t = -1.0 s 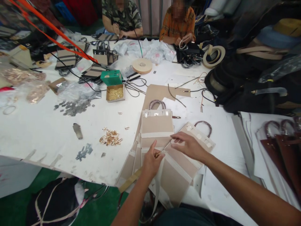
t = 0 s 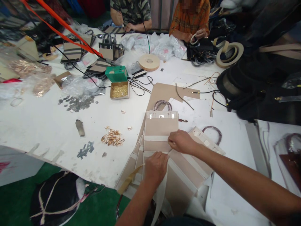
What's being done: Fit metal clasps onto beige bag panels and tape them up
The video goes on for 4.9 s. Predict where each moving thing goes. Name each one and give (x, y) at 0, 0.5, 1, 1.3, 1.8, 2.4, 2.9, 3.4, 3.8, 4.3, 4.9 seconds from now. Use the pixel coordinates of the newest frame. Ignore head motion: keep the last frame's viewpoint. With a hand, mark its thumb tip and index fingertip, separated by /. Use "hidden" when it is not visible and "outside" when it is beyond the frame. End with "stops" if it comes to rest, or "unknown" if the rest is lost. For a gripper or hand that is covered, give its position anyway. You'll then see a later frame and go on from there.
beige bag panel with handles: (159, 146) (159, 146) (159, 146) (159, 146) (159, 146) (159, 146) (159, 146) (159, 146) (159, 146) (159, 146) (171, 149)
strip of beige tape: (162, 185) (161, 183) (164, 183) (163, 184) (168, 191) (166, 195) (166, 184) (160, 186) (153, 184) (150, 181) (160, 185)
left hand: (166, 157)/(167, 161) (164, 162)/(166, 158) (167, 161)/(168, 160) (165, 158)/(167, 159) (173, 158)/(175, 162) (174, 167)/(176, 164) (172, 160)/(171, 156) (163, 157)/(164, 162) (151, 158)/(153, 160) (148, 158)/(149, 159) (163, 159)/(161, 161)
right hand: (171, 142)/(172, 145) (161, 115)/(161, 115) (165, 111)/(163, 110) (168, 156)/(168, 155) (177, 136)/(177, 139) (174, 115)/(174, 111) (171, 132)/(169, 130) (166, 146)/(167, 148) (150, 113)/(151, 115) (149, 113)/(152, 111) (178, 112)/(177, 104)

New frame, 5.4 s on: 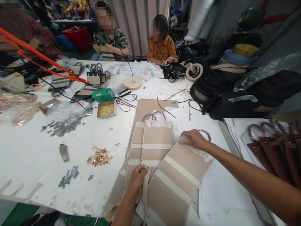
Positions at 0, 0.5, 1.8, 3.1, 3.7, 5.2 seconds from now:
beige bag panel with handles: (176, 183) (167, 170) (200, 189) stops
beige bag panel with handles: (156, 154) (148, 154) (199, 145) stops
strip of beige tape: (145, 191) (147, 195) (153, 202) (146, 184) (143, 190) (128, 186)
left hand: (148, 166)/(146, 170) (151, 172)/(148, 176) (160, 171)/(158, 162) (147, 159)/(148, 164) (141, 160)/(142, 171) (160, 156)/(163, 160)
right hand: (180, 141)/(181, 137) (157, 134)/(158, 124) (161, 167)/(159, 167) (148, 125)/(148, 126) (147, 134)/(147, 133) (160, 134)/(160, 136)

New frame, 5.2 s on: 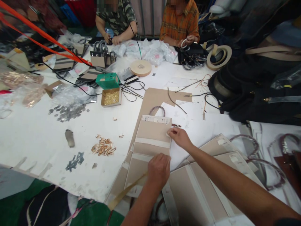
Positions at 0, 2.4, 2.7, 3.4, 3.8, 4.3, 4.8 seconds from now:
beige bag panel with handles: (150, 151) (150, 151) (150, 151) (150, 151) (150, 151) (121, 168) (124, 162)
strip of beige tape: (129, 188) hidden hidden (153, 182) (151, 189) (147, 196) (150, 196)

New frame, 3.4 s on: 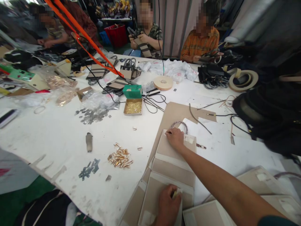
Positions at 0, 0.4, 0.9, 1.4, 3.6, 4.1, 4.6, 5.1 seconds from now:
beige bag panel with handles: (172, 173) (172, 173) (149, 182) (153, 178) stops
strip of beige tape: (180, 213) (179, 224) outside outside hidden hidden hidden (176, 219)
left hand: (179, 195)/(180, 195) (180, 195)/(181, 196) (179, 203)/(176, 194) (186, 201)/(185, 195) unknown
right hand: (167, 132)/(168, 132) (167, 129)/(170, 129) (145, 154)/(143, 145) (187, 198)/(183, 196) unknown

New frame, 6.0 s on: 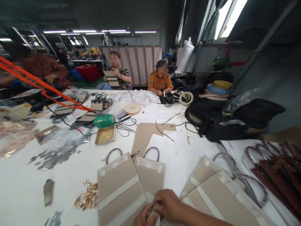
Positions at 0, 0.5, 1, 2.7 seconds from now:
right hand: (155, 209)/(151, 207) (159, 206)/(156, 207) (146, 159)/(146, 161) outside

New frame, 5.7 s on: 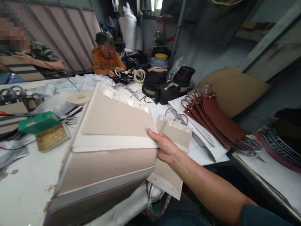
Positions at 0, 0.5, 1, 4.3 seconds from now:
beige bag panel with handles: (113, 154) (172, 145) (178, 141) hidden
beige bag panel with handles: hidden (155, 145) (162, 138) hidden
right hand: (149, 132)/(143, 129) (186, 133)/(187, 134) (190, 134)/(190, 135) unknown

